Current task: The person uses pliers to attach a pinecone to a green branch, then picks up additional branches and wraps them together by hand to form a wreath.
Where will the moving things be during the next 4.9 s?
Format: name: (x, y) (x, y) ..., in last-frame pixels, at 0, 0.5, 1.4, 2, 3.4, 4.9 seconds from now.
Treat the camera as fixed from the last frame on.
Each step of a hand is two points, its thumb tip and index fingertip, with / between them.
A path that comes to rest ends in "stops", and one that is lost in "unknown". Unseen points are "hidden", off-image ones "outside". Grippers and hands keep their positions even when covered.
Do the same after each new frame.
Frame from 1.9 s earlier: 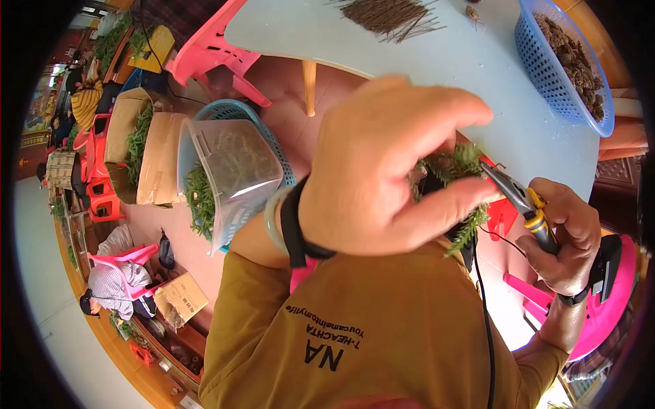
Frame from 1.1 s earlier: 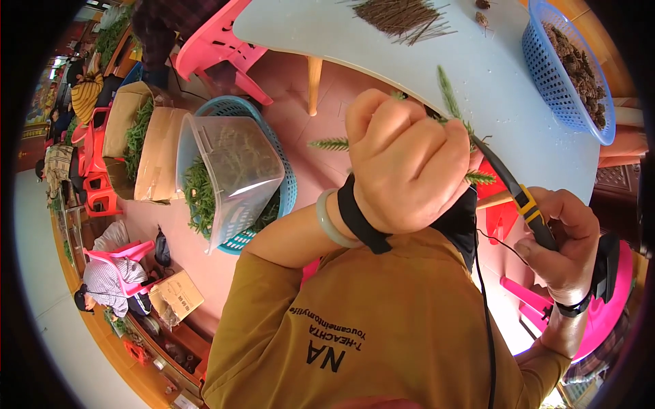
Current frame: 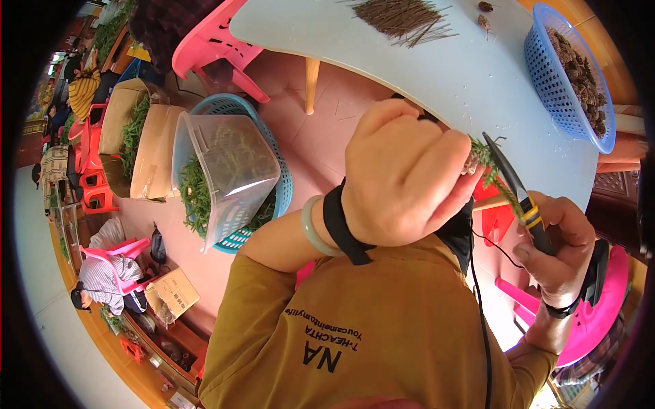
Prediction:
green branch wreath with pinecones: (473, 164) (454, 190) (451, 222) (468, 173) (469, 163) (458, 225)
left hand: (460, 167)/(464, 139) (460, 190)/(472, 153) (460, 213)/(479, 187) (455, 198)/(473, 137) (472, 162)/(476, 153) (482, 230)/(480, 208)
right hand: (522, 248)/(538, 221) (527, 249)/(542, 228) (519, 231)/(544, 220) (518, 249)/(543, 227) (517, 258)/(537, 234) (518, 230)/(540, 222)

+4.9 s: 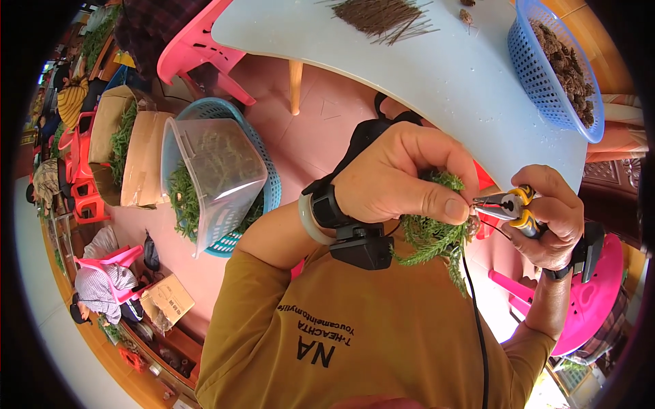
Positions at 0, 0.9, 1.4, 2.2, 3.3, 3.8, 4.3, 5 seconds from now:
yellow and black needle-nose pliers: (516, 208) (520, 215) (519, 210) (528, 220) (531, 227) (533, 221) (532, 223) (529, 230)
green branch wreath with pinecones: (438, 220) (429, 199) (445, 180) (448, 193) (493, 237) (496, 227) (493, 229) (484, 237)
left hand: (462, 224)/(461, 202) (458, 196)/(467, 178) (461, 185)/(467, 164) (466, 191)/(481, 173) (505, 211)/(516, 201) (514, 220)/(504, 206) (508, 241)/(514, 216) (499, 253)/(503, 234)
right hand: (504, 223)/(526, 213) (510, 241)/(533, 226) (509, 249)/(531, 232) (512, 256)/(532, 243) (517, 260)/(537, 243) (518, 256)/(537, 239) (517, 256)/(536, 236) (511, 255)/(535, 241)

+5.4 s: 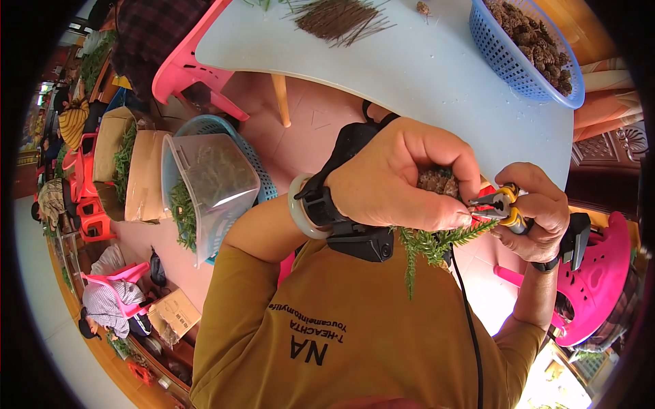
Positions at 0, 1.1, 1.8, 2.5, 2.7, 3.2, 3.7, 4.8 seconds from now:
yellow and black needle-nose pliers: (506, 206) (502, 186) (536, 211) (502, 205) stops
green branch wreath with pinecones: (436, 207) (428, 162) (416, 161) (415, 168) (414, 166) (412, 171) (417, 174) (415, 178)
left hand: (454, 220)/(454, 204) (447, 158)/(443, 141) (445, 162)/(441, 138) (442, 172)/(437, 150) (436, 163)/(435, 142) (440, 184)/(435, 157) (443, 188)/(438, 165) (443, 205)/(461, 169)
right hand: (491, 229)/(513, 213) (490, 229)/(506, 203) (502, 243)/(528, 223) (482, 240)/(503, 225) (488, 227)/(508, 219) (482, 233)/(502, 220) (484, 230)/(506, 220) (487, 229)/(511, 212)

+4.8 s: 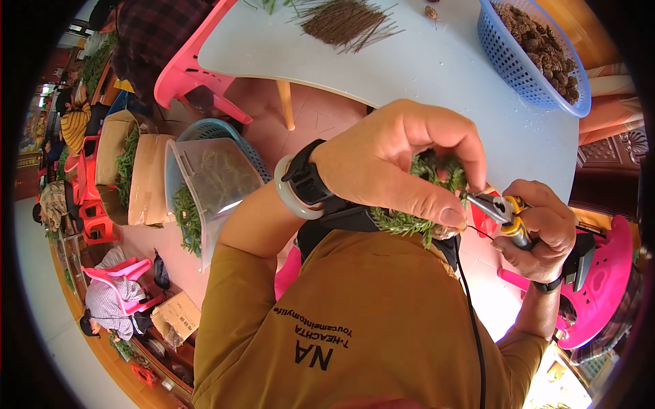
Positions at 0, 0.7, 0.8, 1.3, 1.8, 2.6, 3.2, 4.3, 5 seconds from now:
yellow and black needle-nose pliers: (508, 214) (512, 212) (509, 214) (502, 201) (502, 202) (505, 201) (528, 206) (512, 205) (517, 202)
green branch wreath with pinecones: (428, 196) (460, 164) (457, 166) (449, 166) (443, 162) (423, 172) (415, 188) (412, 183) (405, 176)
left hand: (455, 225)/(473, 187) (463, 166)/(467, 156) (463, 162)/(469, 152) (455, 168)/(460, 150) (458, 167)/(457, 155) (435, 175)/(443, 153) (427, 183)/(432, 167) (425, 173)/(426, 154) (425, 173)/(415, 158)
right hand: (495, 241)/(519, 226) (491, 245)/(513, 227) (491, 242)/(513, 227) (488, 224)/(510, 213) (484, 231)/(506, 218) (482, 229)/(506, 218) (536, 223)/(549, 227) (513, 226)/(531, 223) (504, 239)/(527, 229)

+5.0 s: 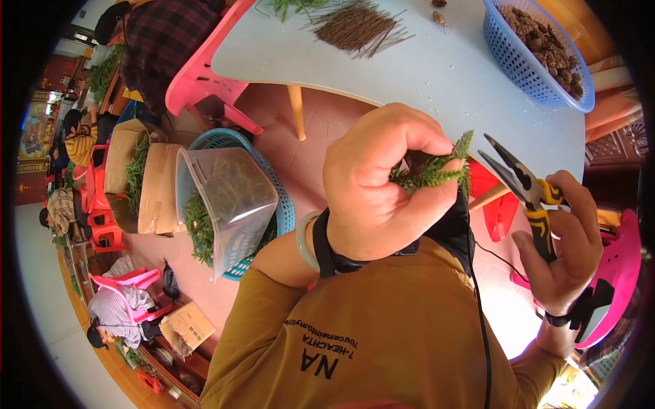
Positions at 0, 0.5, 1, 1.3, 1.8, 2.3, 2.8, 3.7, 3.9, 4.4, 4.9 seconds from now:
yellow and black needle-nose pliers: (534, 195) (518, 200) (510, 193) (509, 190) (501, 187) (509, 185) (506, 189) (499, 188) (510, 163) (518, 128) (519, 126)
green branch wreath with pinecones: (430, 172) (439, 182) (440, 177) (441, 172) (432, 157) (437, 172) (441, 192) (432, 180) (426, 155) (429, 171) (446, 185)
left hand: (448, 169)/(439, 153) (456, 169)/(443, 162) (450, 164)/(442, 153) (451, 160)/(445, 149) (452, 153)/(442, 141) (452, 170)/(434, 112) (449, 180)/(439, 112) (448, 154)/(435, 113) (425, 112)/(424, 102) (399, 110)/(412, 112) (418, 144)/(435, 140)
right hand: (524, 233)/(546, 221) (509, 238)/(536, 227) (505, 229)/(531, 218) (504, 223)/(528, 212) (494, 224)/(516, 204) (501, 229)/(518, 201) (500, 236)/(515, 209) (495, 220)/(510, 198) (497, 206)/(511, 181) (514, 144)/(524, 133) (474, 322)/(487, 305)

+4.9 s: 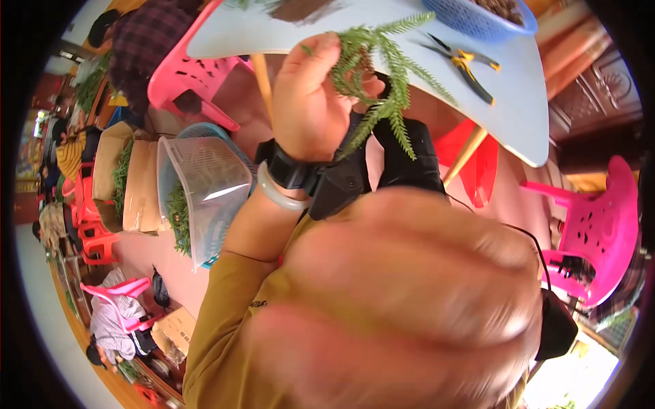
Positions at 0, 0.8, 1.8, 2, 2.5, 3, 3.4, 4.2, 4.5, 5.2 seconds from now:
green branch wreath with pinecones: (372, 74) (429, 77) (448, 95) (447, 103) (440, 108) (436, 116) (434, 120) (410, 123) (411, 116) (395, 114)
left hand: (335, 39)/(351, 36) (395, 49)/(396, 38) (433, 86)/(456, 75) (427, 89)/(453, 75) (425, 120)/(429, 91) (438, 133)/(431, 109) (432, 131)/(424, 117) (413, 121)/(407, 112) (416, 103)/(414, 89) (390, 101)/(382, 92)
right hand: (435, 192)/(441, 158) (456, 98)/(476, 61) (487, 73)/(457, 80) (477, 75)/(453, 81) (469, 81)/(449, 78) (469, 92)/(450, 87) (470, 98)/(442, 89) (447, 93)/(420, 85) (438, 94)/(420, 82) (404, 89)/(396, 84)

